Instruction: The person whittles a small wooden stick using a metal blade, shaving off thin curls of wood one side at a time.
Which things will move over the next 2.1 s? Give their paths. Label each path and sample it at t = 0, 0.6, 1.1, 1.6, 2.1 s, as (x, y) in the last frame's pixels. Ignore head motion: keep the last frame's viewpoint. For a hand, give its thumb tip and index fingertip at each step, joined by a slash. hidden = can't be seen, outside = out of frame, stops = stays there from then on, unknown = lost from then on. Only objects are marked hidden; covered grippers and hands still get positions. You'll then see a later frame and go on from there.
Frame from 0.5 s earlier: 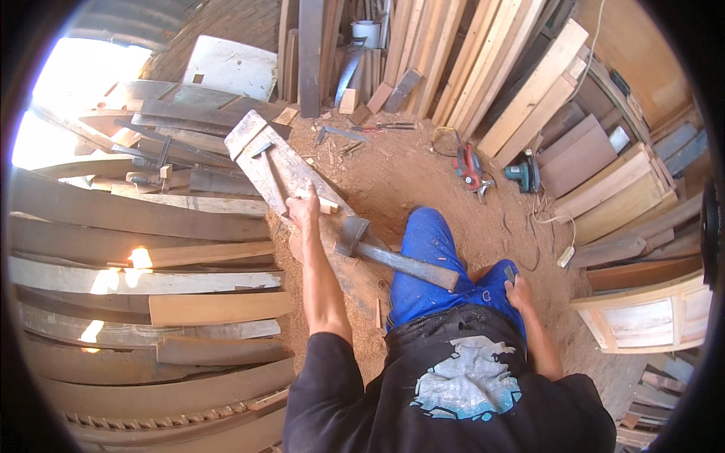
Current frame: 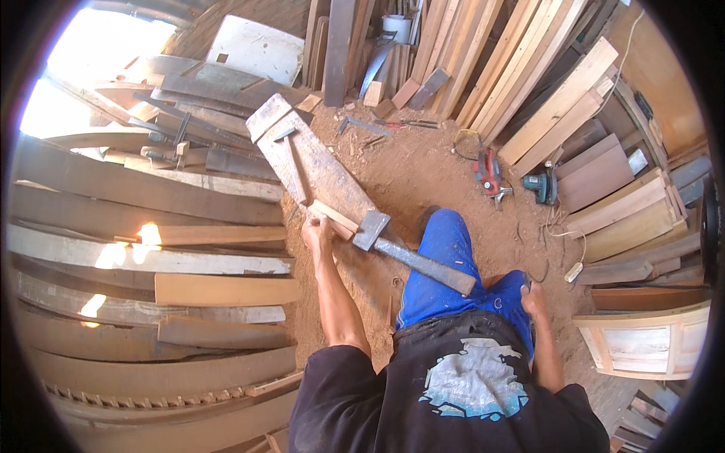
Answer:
wooden mallet with dark block head: (402, 253) (402, 253) (402, 253) (401, 249) (432, 209)
metal chisel: (528, 282) (523, 261) (436, 277) (315, 242) (329, 240)
small wooden stick: (332, 224) (357, 262) (377, 279) stops
left hand: (324, 217)/(320, 220) (352, 258)/(350, 260) (439, 300)/(436, 269) (333, 231)/(326, 228) (346, 232)/(339, 231)
right hand: (524, 284)/(528, 285) (523, 230)/(517, 220) (421, 243)/(415, 239) (402, 265)/(411, 253) (433, 264)/(438, 232)

